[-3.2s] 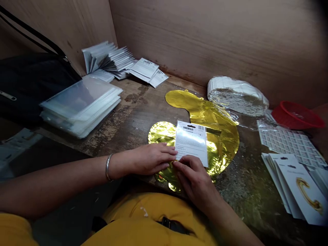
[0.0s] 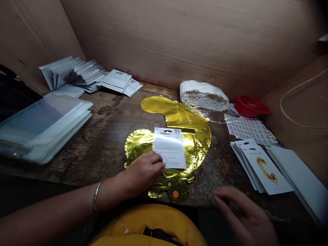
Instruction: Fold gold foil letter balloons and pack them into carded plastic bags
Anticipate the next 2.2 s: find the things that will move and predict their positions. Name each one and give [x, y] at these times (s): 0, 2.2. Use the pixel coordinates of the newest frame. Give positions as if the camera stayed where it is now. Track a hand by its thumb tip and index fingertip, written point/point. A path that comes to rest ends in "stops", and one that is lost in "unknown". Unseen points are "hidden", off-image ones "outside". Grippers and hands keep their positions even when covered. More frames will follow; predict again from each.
bagged white card packet: [170, 148] [114, 71]
left hand: [164, 168]/[165, 168] [127, 90]/[127, 86]
right hand: [209, 191]/[205, 186] [167, 153]/[162, 149]

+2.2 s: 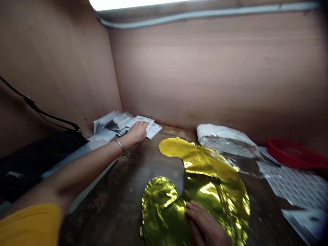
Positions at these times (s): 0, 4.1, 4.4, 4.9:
gold foil letter balloon: [210, 191] [215, 245] outside [215, 226]
left hand: [151, 137]/[151, 133] [196, 234]/[206, 224] [212, 232]/[224, 226] outside
right hand: [192, 220]/[185, 211] outside outside outside

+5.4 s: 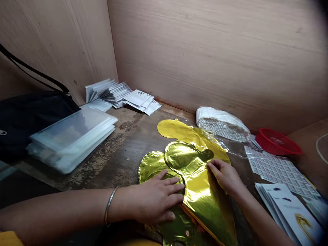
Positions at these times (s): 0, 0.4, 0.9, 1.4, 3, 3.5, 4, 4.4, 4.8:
gold foil letter balloon: [200, 184] [201, 183] [200, 182] [194, 174] [185, 175] [182, 173] [186, 174] [185, 199] [192, 202]
left hand: [177, 221]/[186, 203] [181, 218]/[183, 204] [184, 193]/[187, 168] [182, 187]/[180, 162] [168, 180]/[160, 178] [168, 183]/[160, 180] unknown
right hand: [209, 164]/[210, 171] [218, 167]/[218, 172] [212, 164]/[212, 169] [199, 178]/[196, 166] [202, 210]/[195, 196] [208, 181]/[212, 168] [191, 199]/[184, 178] [200, 209]/[192, 212] [204, 215]/[196, 210]

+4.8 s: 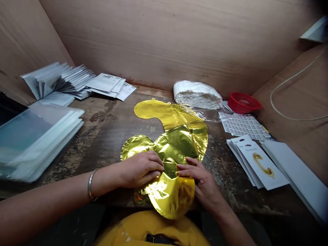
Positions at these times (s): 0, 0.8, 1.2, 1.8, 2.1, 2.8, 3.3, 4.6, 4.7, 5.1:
gold foil letter balloon: [173, 169] [174, 148] [177, 146] [174, 144] [168, 148] [166, 168] [168, 178] [169, 169] [170, 169] [174, 172]
left hand: [161, 173]/[166, 175] [154, 151]/[162, 133] [173, 161]/[183, 154] [172, 162]/[181, 152] [148, 148]/[156, 136] [173, 201]/[170, 198] [157, 201]/[166, 189] [168, 171]/[175, 161] [171, 174]/[179, 162] [171, 173]/[178, 160]
right hand: [184, 176]/[178, 174] [185, 156]/[189, 155] [191, 154]/[195, 150] [185, 147]/[185, 137] [184, 147]/[185, 137] [181, 186]/[172, 180] [185, 190]/[176, 185] [177, 166]/[181, 174] [179, 165]/[183, 173] [196, 197]/[190, 177]

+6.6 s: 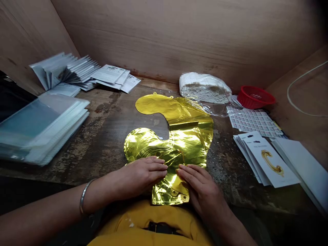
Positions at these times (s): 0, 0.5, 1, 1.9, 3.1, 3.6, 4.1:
gold foil letter balloon: [171, 181] [170, 167] [170, 163] [171, 157] hidden [199, 159] [160, 157]
folding white card printed with a gold C: [271, 161] [271, 161] [271, 161] [271, 161] [290, 153] [167, 142] [151, 143]
left hand: [159, 179]/[169, 176] [160, 175]/[155, 175] [159, 163]/[165, 148] [171, 157]/[161, 158] [268, 151]/[276, 149] [161, 125]/[162, 128] [145, 133]/[152, 134]
right hand: [189, 181]/[178, 172] [184, 169]/[184, 175] [180, 162]/[185, 169] [175, 175]/[177, 155] unknown

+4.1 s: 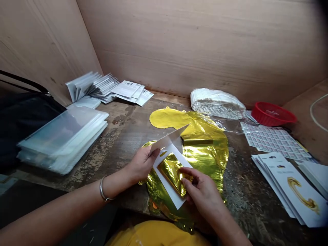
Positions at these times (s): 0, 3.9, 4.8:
folding white card printed with a gold C: [168, 161] hidden [219, 224]
left hand: [162, 149]/[167, 149] [186, 183]/[181, 174] [183, 181]/[180, 173]

